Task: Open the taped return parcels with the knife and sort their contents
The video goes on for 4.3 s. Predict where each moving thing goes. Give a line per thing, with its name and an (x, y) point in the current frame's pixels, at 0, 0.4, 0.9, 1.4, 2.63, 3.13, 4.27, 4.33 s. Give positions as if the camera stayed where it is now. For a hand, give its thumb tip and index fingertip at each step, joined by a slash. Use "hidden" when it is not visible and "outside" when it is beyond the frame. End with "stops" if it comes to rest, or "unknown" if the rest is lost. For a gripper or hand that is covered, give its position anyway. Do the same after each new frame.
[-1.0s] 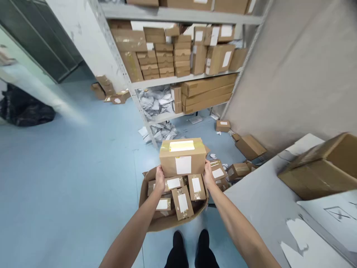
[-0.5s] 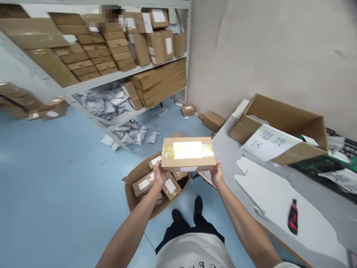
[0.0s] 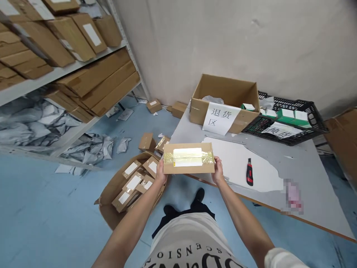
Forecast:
taped cardboard parcel with white labels: (189, 158) (215, 151) (217, 152) (218, 150) (217, 147) stops
left hand: (161, 160)/(168, 158) (193, 147)/(197, 150) (198, 143)/(203, 148) (198, 141)/(201, 146) (203, 154)/(206, 155) (202, 145)/(203, 146) (197, 133)/(206, 140) (196, 135)/(204, 141)
right hand: (220, 160)/(213, 159) (245, 158)/(236, 157) (244, 159)/(234, 159) (242, 159)/(233, 158) unknown

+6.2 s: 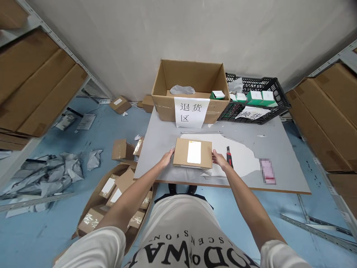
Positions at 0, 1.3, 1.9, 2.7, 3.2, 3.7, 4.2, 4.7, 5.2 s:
red and black utility knife: (229, 157) (229, 157) (229, 157) (230, 153) (190, 151) (176, 152) (185, 152) (192, 153) (201, 153)
left hand: (173, 149)/(178, 151) (180, 146)/(177, 151) (181, 145)/(176, 149) (191, 171)/(190, 156) stops
right hand: (213, 151)/(208, 154) (210, 150)/(211, 155) (214, 148)/(212, 154) (228, 164)/(232, 156) (198, 149)/(192, 142) (192, 151)/(185, 146) (197, 150)/(189, 146) (203, 151)/(193, 147) (210, 152)/(202, 150)

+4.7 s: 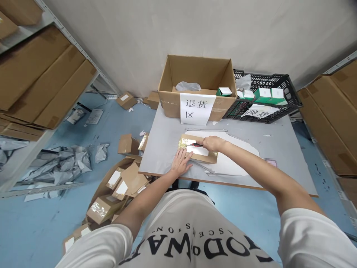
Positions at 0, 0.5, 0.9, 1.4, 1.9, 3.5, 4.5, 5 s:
taped cardboard parcel with white labels: (198, 149) (198, 149) (199, 149) (199, 149) (200, 149) (192, 140) stops
red and black utility knife: (199, 145) (207, 146) (235, 151) (249, 156) (247, 157) (235, 142) stops
left hand: (192, 165)/(192, 152) (192, 166)/(192, 152) (192, 166)/(192, 152) (193, 167)/(193, 152) (201, 164)/(199, 141) (202, 154)/(204, 129) stops
right hand: (207, 148)/(197, 144) (214, 149)/(206, 146) (234, 155)/(225, 152) (249, 164)/(241, 157) (239, 168)/(242, 159) (225, 154)/(225, 145) (222, 150)/(219, 144) (225, 154)/(221, 147)

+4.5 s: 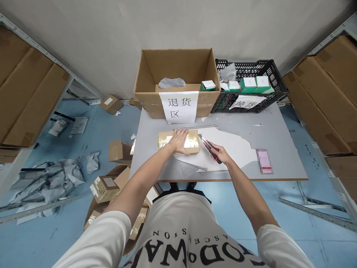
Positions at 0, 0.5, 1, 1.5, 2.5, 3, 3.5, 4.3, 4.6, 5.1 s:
red and black utility knife: (211, 150) (214, 154) (216, 158) (220, 157) (209, 152) (212, 152) (212, 153) (214, 162) (216, 167) (221, 165)
right hand: (210, 149)/(208, 142) (214, 152)/(210, 145) (215, 157)/(211, 151) (219, 156)/(216, 149) (209, 151)/(208, 143) (211, 151)/(208, 143) (212, 152)/(208, 145) (214, 162)/(211, 154) (215, 166)/(211, 158) (221, 164)/(221, 155)

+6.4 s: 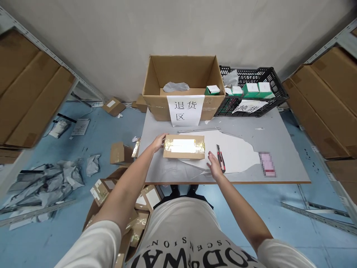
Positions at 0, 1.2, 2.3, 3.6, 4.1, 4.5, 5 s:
left hand: (167, 134)/(170, 135) (164, 143)/(170, 144) (179, 163)/(186, 155) (188, 159)/(182, 138) (187, 162)/(182, 138) stops
right hand: (210, 155)/(209, 150) (206, 134)/(208, 133) (196, 127)/(192, 136) (220, 160)/(221, 158) (217, 155)/(215, 152) (220, 154)/(217, 154) (221, 156)/(218, 156)

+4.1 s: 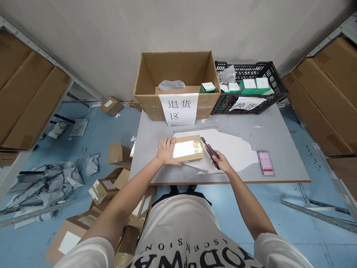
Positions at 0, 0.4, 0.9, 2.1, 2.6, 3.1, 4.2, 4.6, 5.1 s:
red and black utility knife: (212, 154) (215, 154) (217, 154) (223, 157) (219, 154) (221, 154) (218, 167) stops
left hand: (181, 163)/(176, 138) (180, 164)/(177, 139) (180, 164)/(177, 139) (181, 163)/(174, 140) (170, 162)/(159, 149) (167, 158)/(159, 149) (179, 167)/(178, 153) unknown
right hand: (212, 155)/(210, 152) (215, 154)/(213, 154) (216, 156)/(213, 156) (223, 158)/(222, 159) (219, 158)/(222, 156) (221, 158)/(226, 157) (184, 149)/(183, 137) (184, 144)/(184, 140) (186, 130)/(189, 129)

